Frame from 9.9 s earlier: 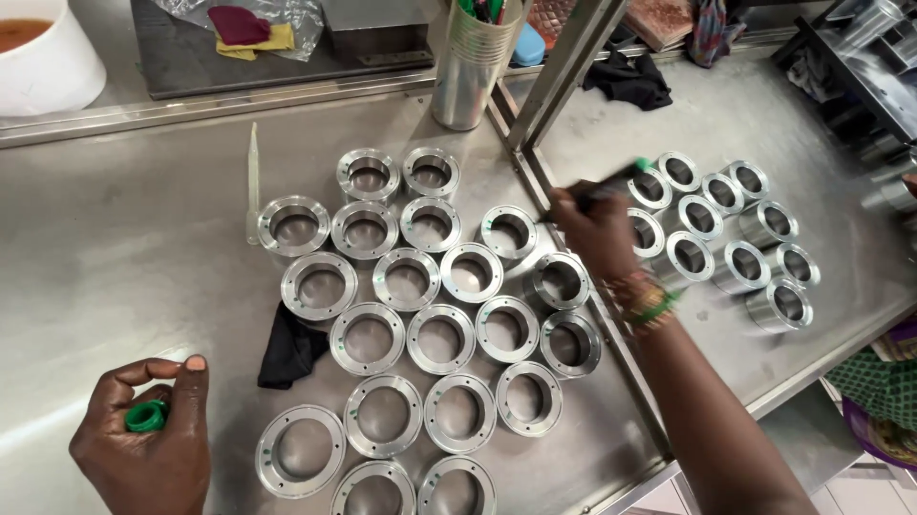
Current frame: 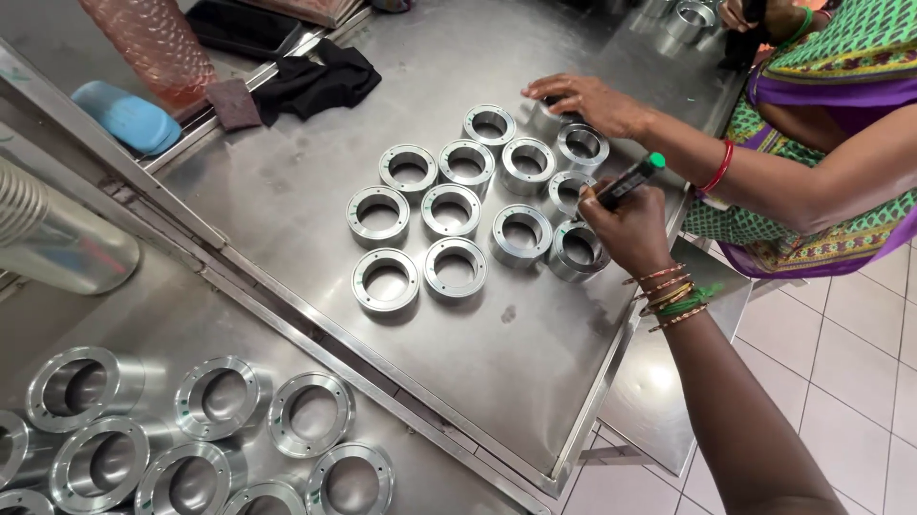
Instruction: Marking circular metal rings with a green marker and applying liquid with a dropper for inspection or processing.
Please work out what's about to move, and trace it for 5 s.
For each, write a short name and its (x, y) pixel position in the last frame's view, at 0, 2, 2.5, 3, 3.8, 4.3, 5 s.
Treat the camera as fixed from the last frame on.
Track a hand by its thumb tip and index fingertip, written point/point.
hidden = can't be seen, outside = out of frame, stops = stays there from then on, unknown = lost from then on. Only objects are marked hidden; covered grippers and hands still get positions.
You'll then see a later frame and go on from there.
black marker with green end: (625, 182) (574, 48) (332, 458) outside outside outside outside
right hand: (578, 194)/(589, 210) (532, 73)/(540, 98) outside outside outside outside outside

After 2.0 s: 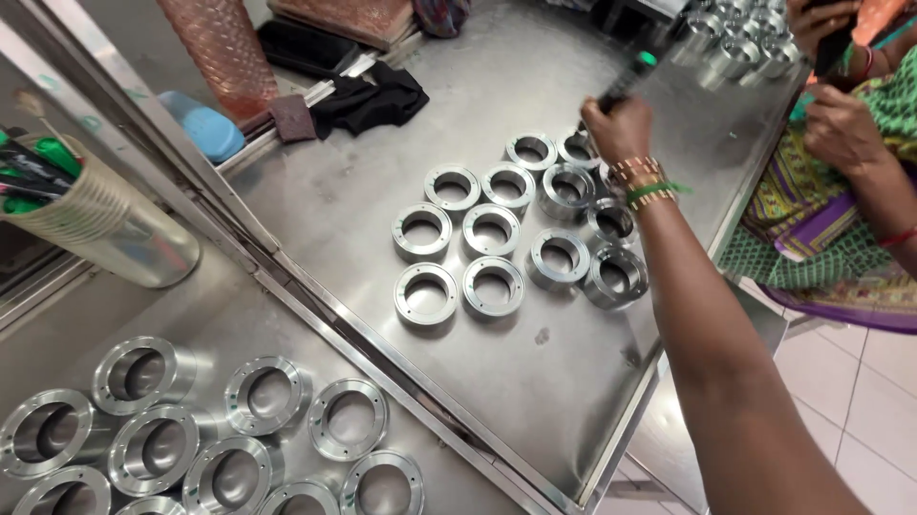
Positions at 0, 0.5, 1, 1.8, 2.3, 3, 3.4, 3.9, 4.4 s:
black marker with green end: (625, 83) (365, 461) outside outside outside outside outside outside outside
right hand: (584, 105)/(590, 129) outside outside outside outside outside outside outside outside

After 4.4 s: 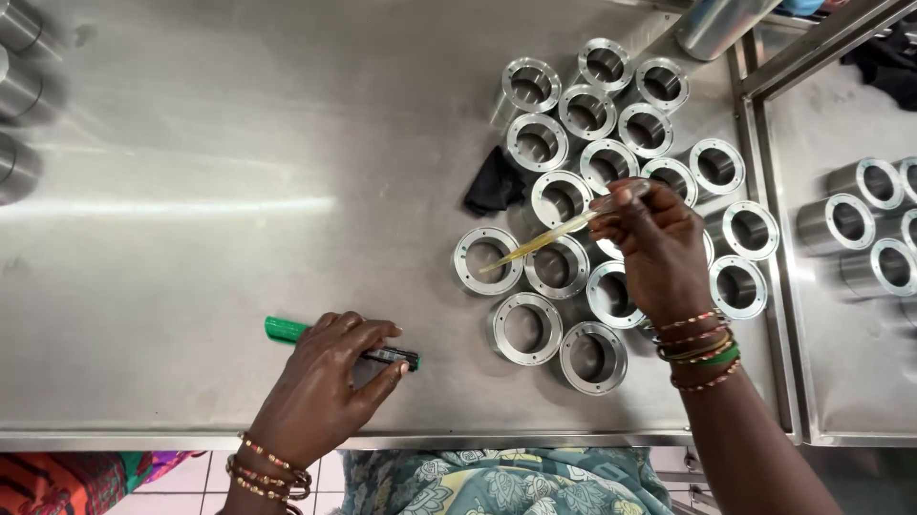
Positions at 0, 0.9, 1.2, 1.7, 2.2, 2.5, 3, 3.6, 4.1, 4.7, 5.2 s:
clear plastic dropper: (566, 227) (573, 198) (606, 231) (606, 236) (601, 273) (593, 278) (612, 314) (633, 281) (631, 260) (643, 223) (674, 259)
shiny metal ring: (487, 260) (487, 260) (487, 260) (489, 266) (413, 264) (367, 272) (298, 255) stops
shiny metal ring: (526, 329) (526, 329) (526, 329) (526, 329) (526, 329) (526, 329) (526, 329) (522, 334) (446, 291) (389, 266) (422, 257)
left hand: (403, 375)/(399, 339) (434, 344)/(420, 313) (480, 326)/(468, 282) (487, 310)/(471, 282) (418, 315)/(398, 281) (386, 328)/(354, 282) (497, 373)/(482, 324) (520, 388)/(512, 351) (446, 345)/(421, 325) (407, 310)/(363, 278) (536, 331)/(524, 285)
right hand: (628, 193)/(616, 190) (625, 171)/(619, 167) (660, 198)/(651, 196) (657, 210)/(650, 202) (647, 251)/(638, 243) (636, 256)/(629, 246) (662, 287)/(651, 278) (693, 261)/(686, 249) (695, 239)/(686, 230) (705, 208)/(696, 205) (736, 244)/(728, 236)

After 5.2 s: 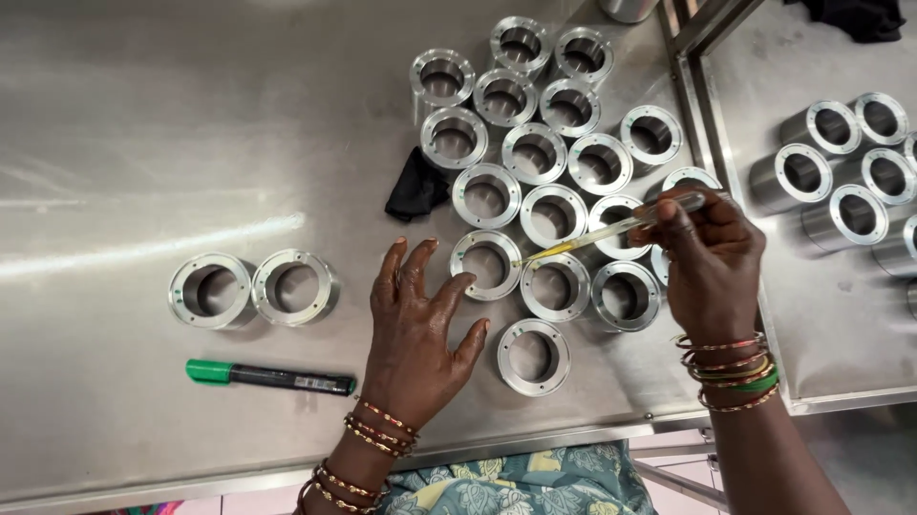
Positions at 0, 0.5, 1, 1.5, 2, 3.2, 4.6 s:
clear plastic dropper: (613, 230) (642, 225) (617, 204) (577, 175) (566, 137) (540, 118) (557, 61)
shiny metal ring: (486, 265) (487, 263) (362, 250) (324, 250) (229, 234) stops
shiny metal ring: (486, 196) (486, 196) (486, 196) (486, 196) (486, 196) (380, 254) (298, 254)
left hand: (484, 323)/(467, 278) (484, 307)/(469, 283) (384, 300)/(359, 284) (358, 286)/(323, 278) (444, 268)/(410, 239) (406, 297)/(371, 272) (463, 192)/(446, 186)
right hand: (672, 207)/(667, 199) (732, 200)/(711, 193) (694, 182)/(686, 178) (630, 150)/(625, 149) (617, 112)/(615, 110) (589, 85)/(587, 83) (601, 32)/(601, 34)

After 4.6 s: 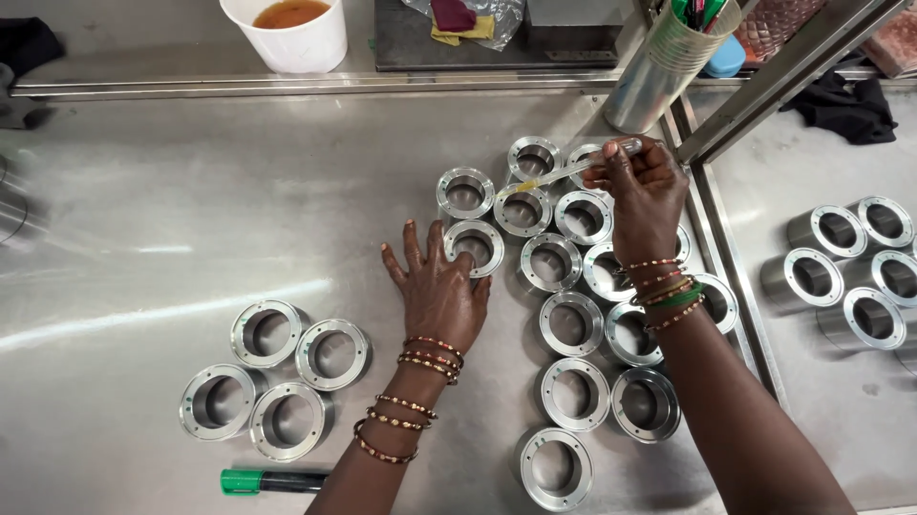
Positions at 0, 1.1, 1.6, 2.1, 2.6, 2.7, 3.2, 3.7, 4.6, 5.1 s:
clear plastic dropper: (570, 170) (518, 168) (531, 139) (592, 167) (603, 203) (602, 199) (578, 172) (620, 168) (591, 136) (609, 123)
shiny metal ring: (473, 249) (381, 231) stops
shiny metal ring: (466, 193) (466, 193) (466, 193) (444, 194) (376, 190) stops
shiny metal ring: (523, 209) (523, 209) (523, 209) (523, 209) (523, 209) (523, 209) (523, 209) (519, 213) (430, 215) (435, 212)
left hand: (485, 284)/(469, 277) (439, 251)/(396, 220) (478, 244)/(453, 211) (457, 231)/(437, 208) (404, 226)/(361, 200) (401, 230)/(355, 205) (455, 255)/(423, 225) (497, 257)/(510, 223) (447, 255)/(419, 231) (453, 271)/(415, 237)
right hand: (610, 149)/(609, 148) (553, 141)/(553, 138) (565, 110)/(567, 108) (635, 144)/(629, 147) (650, 180)/(645, 181) (647, 175)/(643, 176) (619, 149)/(618, 148) (662, 145)/(660, 145) (633, 112)/(631, 113) (653, 96)/(653, 100)

